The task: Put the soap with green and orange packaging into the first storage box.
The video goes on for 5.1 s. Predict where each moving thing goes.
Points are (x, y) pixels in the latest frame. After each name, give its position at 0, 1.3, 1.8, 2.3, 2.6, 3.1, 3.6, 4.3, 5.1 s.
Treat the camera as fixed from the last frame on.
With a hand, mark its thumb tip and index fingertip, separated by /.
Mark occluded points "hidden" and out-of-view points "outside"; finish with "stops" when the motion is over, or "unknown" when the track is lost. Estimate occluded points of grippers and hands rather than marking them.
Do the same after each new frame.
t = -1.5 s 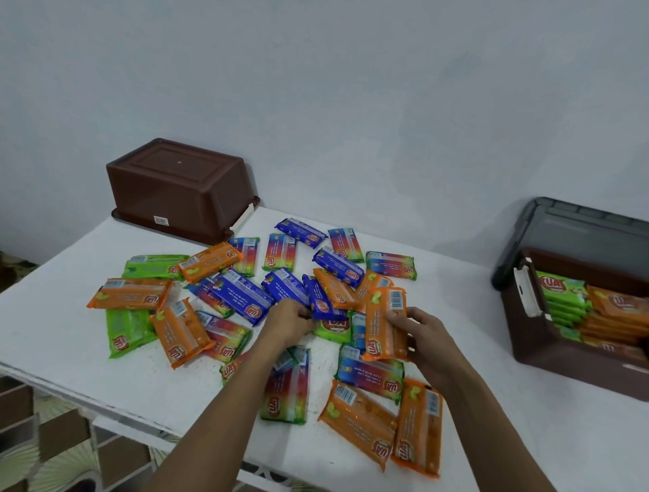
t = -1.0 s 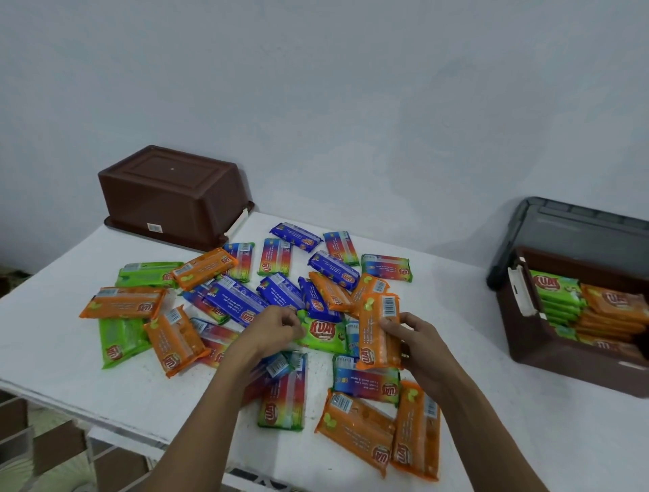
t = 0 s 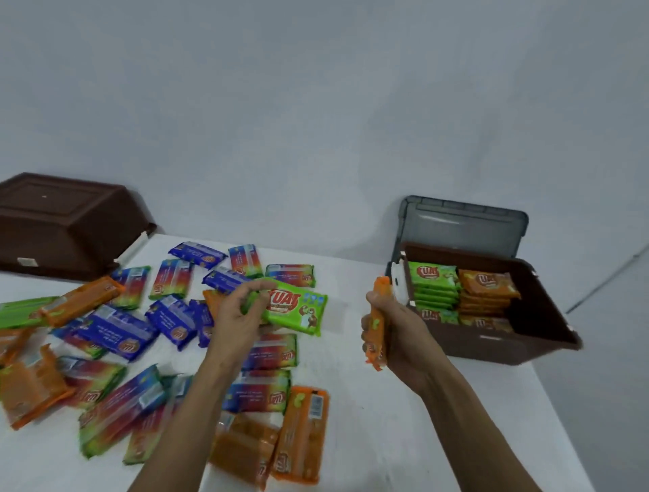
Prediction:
orange soap packet: (378, 323) (484, 319) (493, 323) stops
green soap packet: (289, 305) (435, 274) (440, 276) (451, 290) (438, 312) stops
orange soap packet: (268, 306) (268, 306) (268, 306) (268, 306) (268, 306) (268, 306) (268, 306) (264, 310) (288, 304)
left hand: (266, 293)/(275, 286) (433, 261)/(435, 258) (437, 265)/(441, 260) (431, 254)/(431, 249) (421, 250)/(426, 255) (411, 251)/(421, 255) (334, 283)/(349, 289) (192, 322)/(208, 316) (177, 317)/(200, 313)
right hand: (363, 295)/(362, 304) (503, 303)/(508, 294) (495, 276)/(499, 279) (473, 288)/(469, 286) (452, 306)/(465, 308) (446, 307)/(470, 307) (411, 276)/(417, 284) (248, 296)/(272, 290) (255, 299)/(288, 277)

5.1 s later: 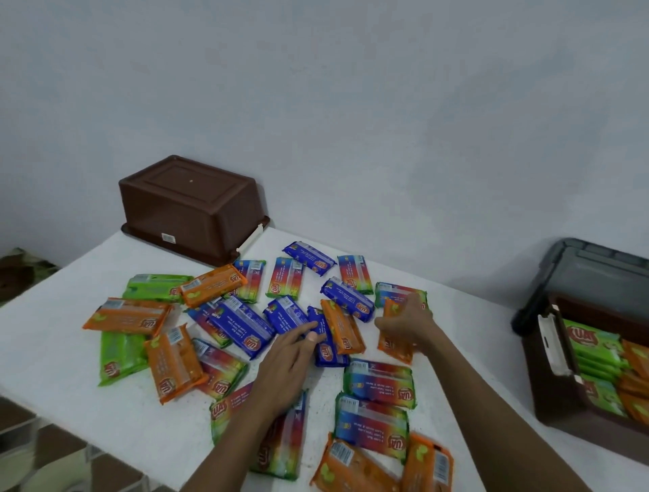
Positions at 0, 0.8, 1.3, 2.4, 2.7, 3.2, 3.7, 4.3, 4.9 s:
orange soap packet: (398, 331) (332, 338) (328, 337) (370, 343) (433, 355) outside outside outside outside
green soap packet: (157, 287) (139, 285) (179, 282) (233, 263) (319, 285) (460, 303) (614, 327) (620, 340) (645, 356)
left hand: (314, 335)/(331, 333) (186, 281)/(186, 281) (181, 289)/(181, 272) (241, 258)/(229, 252) (320, 278)/(321, 273) (462, 300)/(454, 294) (625, 325)/(602, 319) (635, 335)/(605, 327) (643, 343)/(622, 327)
right hand: (370, 321)/(403, 302) (320, 309)/(320, 302) (317, 309)/(321, 301) (360, 310)/(356, 314) (423, 321)/(418, 318) (604, 343)/(583, 337) outside outside outside

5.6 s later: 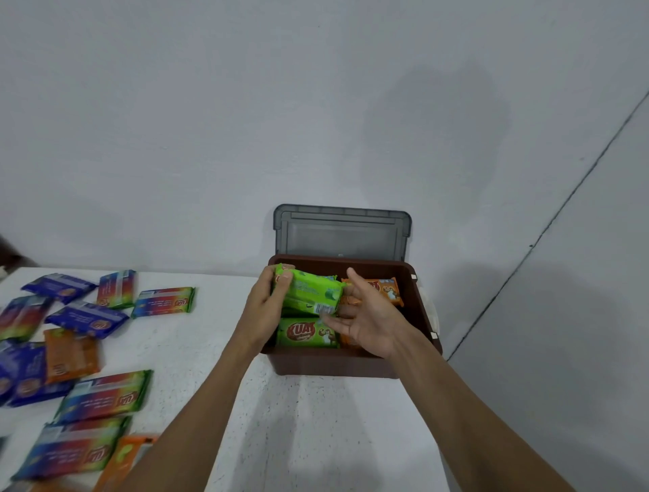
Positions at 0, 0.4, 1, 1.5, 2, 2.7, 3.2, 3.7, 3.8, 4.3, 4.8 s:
green soap packet: (309, 291) (312, 311) (304, 326) stops
orange soap packet: (72, 355) (72, 355) (72, 355) (72, 355) (72, 355) (56, 342) (55, 343) (47, 347) (40, 346) (37, 343) (108, 332)
green soap packet: outside outside outside outside outside outside outside outside outside outside (25, 328)
left hand: (285, 270)/(297, 271) (266, 263)/(299, 266) (257, 264)/(291, 266) (248, 264)/(286, 268) (123, 333)/(148, 330) outside outside outside outside outside outside
right hand: (340, 272)/(325, 289) (325, 307)/(325, 293) (314, 318)/(326, 307) (314, 305)/(329, 300) (212, 303)/(216, 314) (18, 363)/(52, 351) (32, 359)/(55, 349) (35, 352)/(55, 349) (30, 348)/(52, 347) (54, 320)/(57, 328) (114, 334)/(131, 322)

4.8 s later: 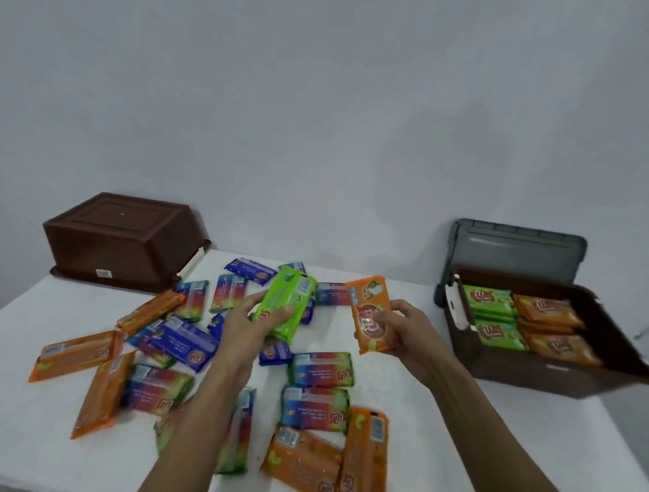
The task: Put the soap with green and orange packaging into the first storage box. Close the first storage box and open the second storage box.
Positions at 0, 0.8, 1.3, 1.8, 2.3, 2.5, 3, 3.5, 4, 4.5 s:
orange soap packet: (370, 314) (586, 326) (580, 341) (590, 344) (619, 339) stops
green soap packet: (285, 302) (502, 287) (500, 291) (508, 296) (527, 305) (530, 298) (524, 316) (504, 326) stops
gray plastic box lid: (515, 254) (515, 254) (515, 254) (515, 254) (515, 254) (515, 254) (515, 254) (515, 254) (515, 254) (499, 253)
left hand: (291, 309)/(279, 291) (518, 299)/(497, 278) (516, 300)/(494, 279) (522, 304)/(500, 285) (541, 309)/(524, 288) (540, 300)/(518, 280) (510, 260)/(522, 273) (478, 272)/(478, 276) (471, 270)/(477, 274) (475, 234)/(453, 256)
right hand: (371, 317)/(374, 309) (578, 320)/(587, 311) (582, 330)/(590, 320) (585, 323)/(588, 309) (558, 289)/(546, 282) (567, 280)/(539, 296) (537, 314)/(528, 302) (513, 322)/(509, 308) (541, 294)/(537, 297) (594, 263)/(597, 265)

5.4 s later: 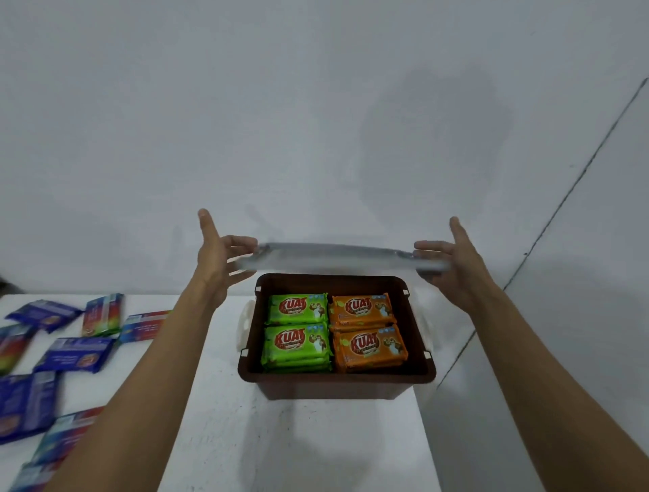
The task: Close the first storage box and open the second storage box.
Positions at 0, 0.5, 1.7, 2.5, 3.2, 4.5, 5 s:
gray plastic box lid: (340, 259) (337, 321) (333, 325) (322, 287) (312, 287) hidden hidden
left hand: (205, 211)/(255, 243) (251, 277)/(264, 305) (245, 305)/(245, 300) (259, 269)/(251, 267) (238, 278)/(245, 279) outside outside
right hand: (445, 221)/(415, 249) (410, 303)/(406, 290) (415, 313)/(406, 303) (388, 274)/(384, 267) (345, 271)/(355, 268) outside outside

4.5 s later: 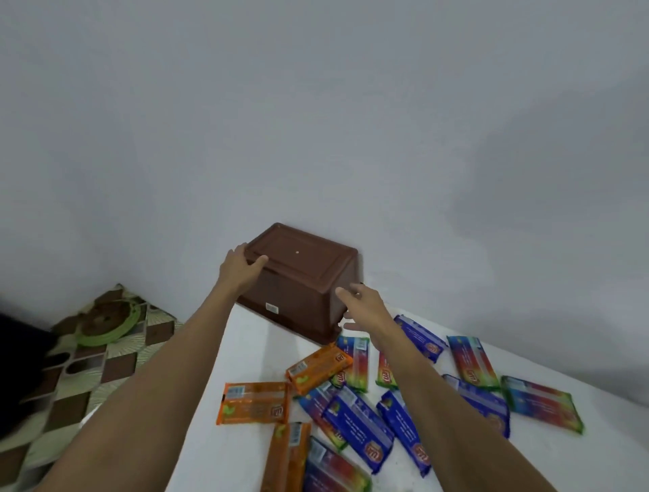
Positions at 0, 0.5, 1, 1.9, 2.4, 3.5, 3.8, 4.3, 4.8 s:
brown plastic storage box: (300, 279) (281, 279) (332, 275) hidden hidden hidden hidden hidden hidden
left hand: (267, 256)/(249, 246) (242, 240)/(234, 258) (226, 223)/(249, 245) (578, 491)/outside outside outside outside outside outside
right hand: (337, 287)/(350, 282) (326, 287)/(338, 281) (418, 259)/(393, 268) outside outside outside outside unknown

